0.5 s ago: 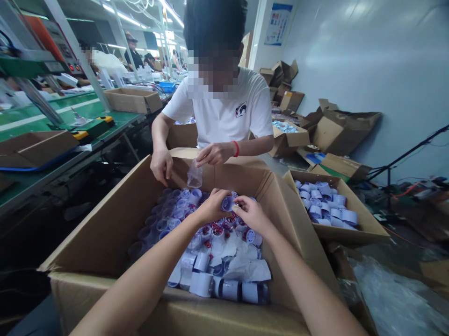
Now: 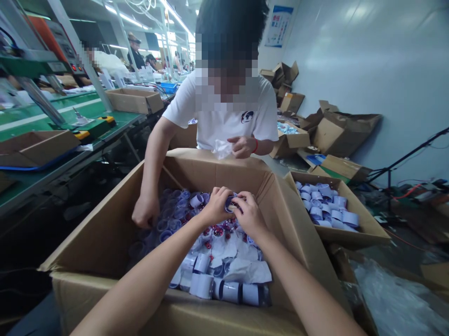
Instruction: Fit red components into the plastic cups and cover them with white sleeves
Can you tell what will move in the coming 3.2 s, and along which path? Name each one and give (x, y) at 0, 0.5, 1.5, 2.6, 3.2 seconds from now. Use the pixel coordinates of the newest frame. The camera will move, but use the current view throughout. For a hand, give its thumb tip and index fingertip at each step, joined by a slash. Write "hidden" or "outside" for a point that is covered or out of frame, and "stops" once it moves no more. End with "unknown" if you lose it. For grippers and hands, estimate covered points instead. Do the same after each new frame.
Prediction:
lavender plastic cup: (230, 203) (232, 204) (239, 207) (235, 213) (235, 212)
left hand: (233, 212)/(234, 200) (234, 212)/(236, 200) (239, 218)/(241, 206) (229, 220)/(235, 211) (229, 220)/(235, 211)
right hand: (235, 207)/(229, 203) (235, 206)/(226, 202) (230, 207)/(237, 200) (228, 215)/(226, 209) (226, 216)/(227, 210)

